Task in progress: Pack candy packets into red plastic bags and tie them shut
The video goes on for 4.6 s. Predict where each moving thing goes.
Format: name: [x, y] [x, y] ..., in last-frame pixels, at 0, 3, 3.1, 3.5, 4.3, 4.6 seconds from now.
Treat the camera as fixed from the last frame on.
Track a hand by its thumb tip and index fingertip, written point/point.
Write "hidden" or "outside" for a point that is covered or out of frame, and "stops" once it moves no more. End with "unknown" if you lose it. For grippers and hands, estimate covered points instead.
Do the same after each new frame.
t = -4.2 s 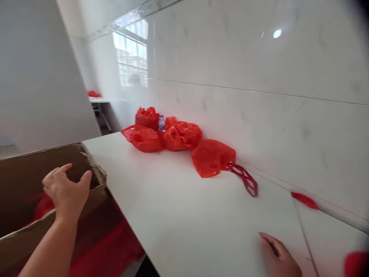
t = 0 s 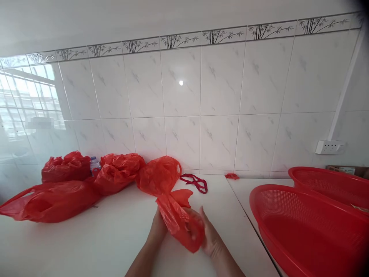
red plastic bag: [180, 219] [190, 224] [191, 227] [202, 242] stops
left hand: [170, 206]/[171, 200] [180, 220]/[181, 209] [177, 226]/[177, 212] [187, 253]/[190, 223] [201, 251]/[197, 223] [201, 256]/[198, 224]
right hand: [202, 204]/[183, 207] [198, 221]/[199, 218] [198, 229]/[200, 220] [213, 220]/[217, 232] [209, 220]/[206, 224] [202, 231]/[203, 212]

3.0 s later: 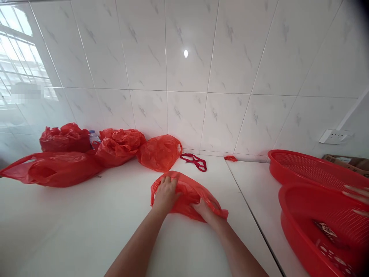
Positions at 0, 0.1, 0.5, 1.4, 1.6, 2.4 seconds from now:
red plastic bag: [188, 195] [189, 198] [198, 210] [200, 208] [198, 209] [200, 215]
left hand: [179, 192]/[180, 182] [177, 196]/[176, 185] [185, 218]/[189, 195] [198, 217]/[195, 195] [197, 221]/[196, 196] [178, 191]/[176, 187]
right hand: [196, 194]/[197, 191] [195, 200]/[198, 193] [210, 194]/[213, 203] [207, 193]/[204, 196] [200, 202]/[201, 186] [198, 202]/[195, 193]

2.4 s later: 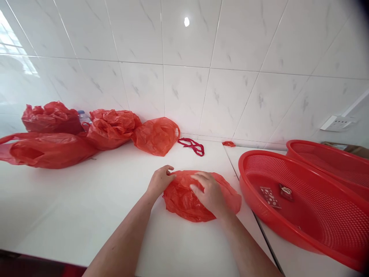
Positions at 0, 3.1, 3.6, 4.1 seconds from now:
bunch of red candy packets: [276, 195] [269, 198] hidden hidden
right hand: [194, 184]/[191, 176] [279, 210]/[262, 186] unknown

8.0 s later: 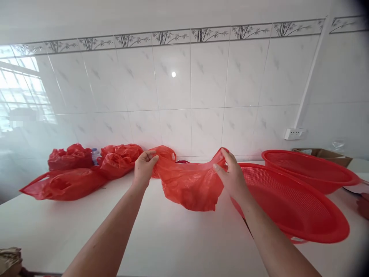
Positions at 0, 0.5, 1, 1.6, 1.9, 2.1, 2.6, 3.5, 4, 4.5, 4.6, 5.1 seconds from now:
red plastic bag: [190, 183] [176, 194] [179, 195] [191, 197] [189, 200] [193, 202] [192, 203] [196, 206] stops
left hand: [159, 156]/[156, 153] [140, 182]/[132, 172] [170, 184]/[174, 178] [178, 180]/[181, 182] [173, 179]/[180, 179] [182, 183]/[187, 183] [180, 183]/[183, 185] [191, 191]/[189, 180] [186, 186]/[186, 190] [184, 186]/[184, 189] [184, 186]/[184, 189] [189, 189]/[189, 191]
right hand: [215, 164]/[221, 148] [208, 200]/[219, 179] [187, 173]/[183, 173] [202, 176]/[199, 184] [197, 179]/[192, 183] [199, 180]/[197, 182] [198, 178]/[197, 183] [192, 182]/[192, 185] [198, 179]/[194, 184] [195, 180]/[190, 188] [192, 186]/[190, 188] [198, 187]/[194, 183]

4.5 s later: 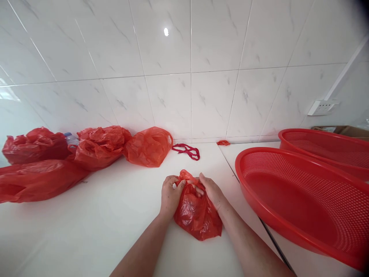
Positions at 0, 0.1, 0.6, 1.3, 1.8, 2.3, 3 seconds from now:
red plastic bag: [197, 208] [197, 208] [200, 206] [199, 190] [192, 204] [91, 205] [62, 214]
left hand: [183, 181]/[183, 185] [183, 181]/[183, 184] [190, 187]/[190, 189] [169, 176]/[170, 181] [185, 196]/[189, 185] [102, 189]/[96, 178] [166, 159]/[163, 156]
right hand: [199, 176]/[192, 185] [194, 183]/[191, 185] [201, 182]/[196, 176] [218, 177]/[214, 172] [201, 179]/[201, 171] [196, 183]/[193, 184] [197, 181]/[195, 186]

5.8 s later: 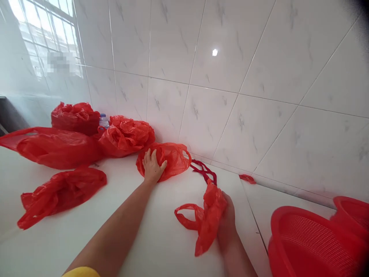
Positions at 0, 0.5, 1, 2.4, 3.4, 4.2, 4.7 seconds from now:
red plastic bag: hidden hidden [212, 236] [200, 214] [188, 222] [191, 224] [183, 241]
left hand: [164, 161]/[156, 151] [204, 232]/[209, 206] [186, 235]/[193, 235] [183, 223]/[185, 220] [184, 226]/[187, 206] [184, 230]/[176, 212] [181, 230]/[185, 230]

